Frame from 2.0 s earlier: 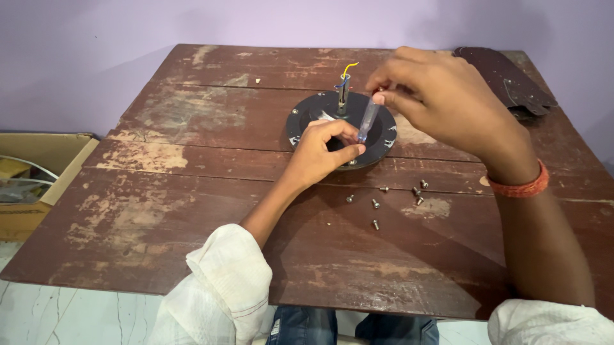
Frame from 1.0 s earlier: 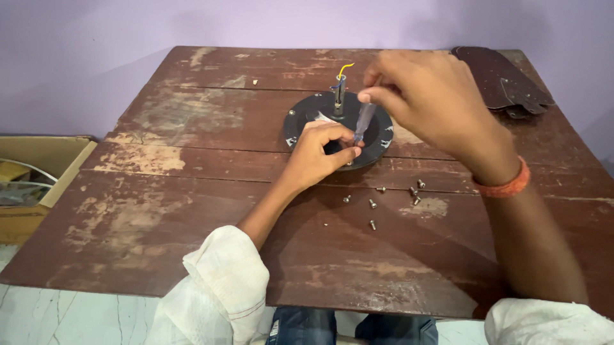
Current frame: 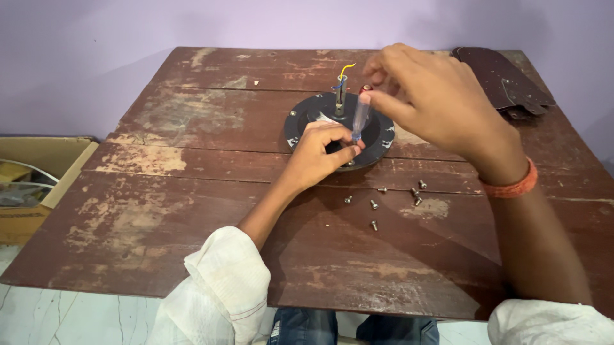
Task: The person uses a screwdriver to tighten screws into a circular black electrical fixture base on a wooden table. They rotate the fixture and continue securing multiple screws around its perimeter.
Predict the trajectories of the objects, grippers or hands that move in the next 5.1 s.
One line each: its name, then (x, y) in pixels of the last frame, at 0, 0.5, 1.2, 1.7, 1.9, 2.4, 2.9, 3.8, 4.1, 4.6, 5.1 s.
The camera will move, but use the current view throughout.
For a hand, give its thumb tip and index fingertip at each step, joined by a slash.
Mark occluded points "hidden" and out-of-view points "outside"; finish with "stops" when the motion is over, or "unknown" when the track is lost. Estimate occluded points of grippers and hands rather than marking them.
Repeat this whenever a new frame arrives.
left hand: (359, 151)/(358, 147) (359, 153)/(357, 149) (363, 154)/(357, 133) (357, 136)/(363, 130) (359, 143)/(359, 126) (356, 144)/(355, 133) (357, 143)/(359, 119) (352, 139)/(355, 125) (361, 147)/(358, 130) stops
right hand: (367, 95)/(375, 78) (364, 98)/(388, 91) (357, 99)/(392, 93) (364, 95)/(360, 81) (366, 96)/(367, 86) (357, 96)/(391, 89) (375, 95)/(355, 83) (358, 99)/(380, 84) (355, 98)/(384, 87) (367, 98)/(360, 88) (355, 98)/(373, 87)

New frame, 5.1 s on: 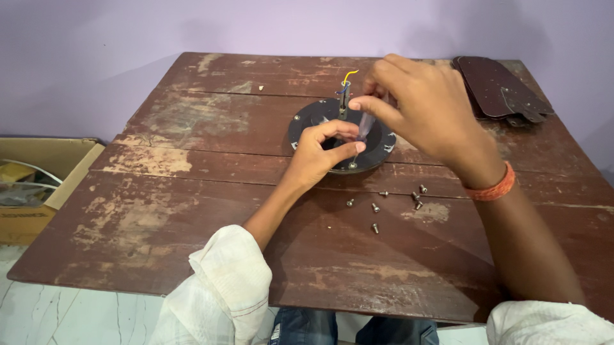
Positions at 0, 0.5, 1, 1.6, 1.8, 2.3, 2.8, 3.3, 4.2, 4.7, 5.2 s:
right hand: (357, 104)/(374, 93) (380, 96)/(369, 86) (364, 101)/(376, 92) (380, 99)/(373, 91) (375, 102)/(385, 90) (366, 106)/(385, 92) (373, 98)/(374, 90) (368, 97)/(380, 89) (368, 106)/(394, 96) (380, 107)/(368, 97) (366, 109)/(392, 96)

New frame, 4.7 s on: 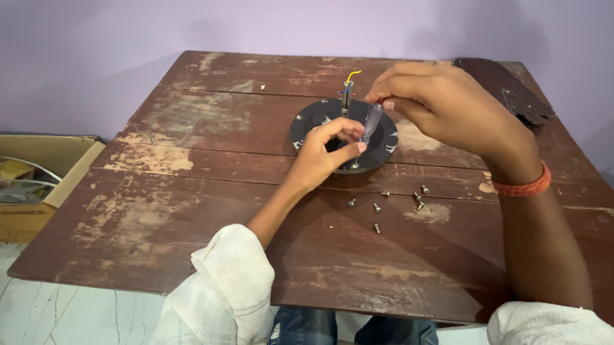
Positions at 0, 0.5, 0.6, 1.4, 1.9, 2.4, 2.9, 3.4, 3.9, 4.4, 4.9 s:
right hand: (384, 107)/(372, 97) (370, 109)/(396, 96) (366, 109)/(394, 97) (372, 108)/(396, 90) (389, 106)/(390, 96) (382, 101)/(401, 99) (386, 103)/(384, 88) (388, 103)/(404, 99) (380, 108)/(386, 96) (387, 106)/(404, 105) (370, 110)/(420, 114)

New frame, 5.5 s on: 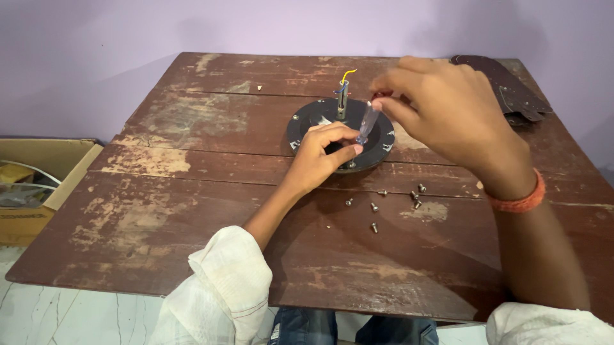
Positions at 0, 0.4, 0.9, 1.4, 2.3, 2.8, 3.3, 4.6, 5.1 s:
right hand: (375, 102)/(380, 91) (371, 103)/(399, 100) (375, 102)/(378, 93) (367, 100)/(376, 86) (374, 101)/(383, 88) (379, 104)/(381, 88) (381, 106)/(377, 88) (379, 102)/(381, 89) (384, 102)/(381, 91)

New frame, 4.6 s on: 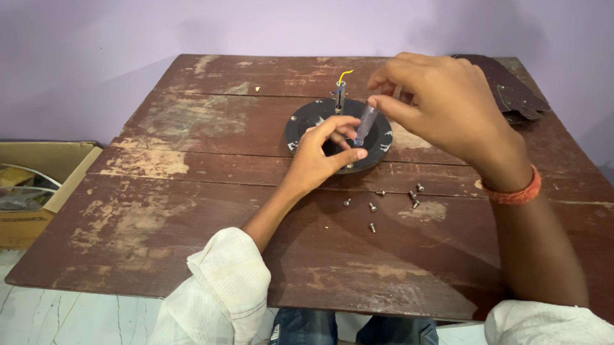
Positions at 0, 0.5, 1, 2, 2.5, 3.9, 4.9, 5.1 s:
clear screwdriver with red cap: (364, 129) (364, 129) (363, 129) (368, 127) (364, 127) (400, 102) (500, 229) (500, 229)
left hand: (361, 156)/(357, 127) (361, 155)/(355, 135) (361, 154)/(355, 134) (357, 149)/(359, 134) (358, 149)/(355, 137) (344, 187)/(349, 139) (281, 152)/(291, 126) (282, 153)/(287, 120)
right hand: (375, 102)/(377, 88) (381, 101)/(378, 90) (379, 100)/(376, 87) (391, 91)/(373, 85) (379, 98)/(378, 83) (414, 54)/(435, 58) (416, 184)/(416, 177) (404, 193)/(403, 181)

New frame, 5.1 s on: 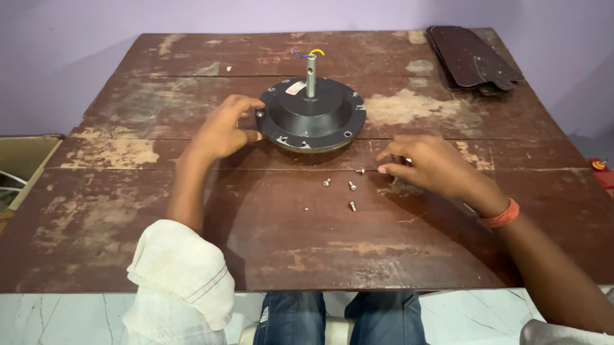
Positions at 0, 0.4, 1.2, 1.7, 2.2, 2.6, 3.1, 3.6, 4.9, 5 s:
clear screwdriver with red cap: (467, 206) (467, 206) (467, 206) (467, 206) (467, 206) (422, 171) (327, 107) (318, 104) stops
small silver screw: (360, 171) (360, 171) (371, 145) (327, 140) stops
left hand: (259, 140)/(262, 105) (279, 157)/(263, 110) (286, 154)/(261, 95) (260, 141)/(258, 112) (258, 143)/(259, 110) (259, 146)/(261, 112) (264, 149)/(272, 104) (269, 154)/(291, 113) (269, 117)/(294, 155) (270, 118)/(295, 155)
right hand: (383, 172)/(382, 161) (395, 145)/(402, 141) (376, 153)/(376, 142) (335, 140)/(335, 131) (362, 122)/(364, 117) (395, 152)/(400, 148) (348, 92)/(338, 71) (341, 93)/(326, 66) (320, 96)/(326, 66) (321, 96)/(326, 67)

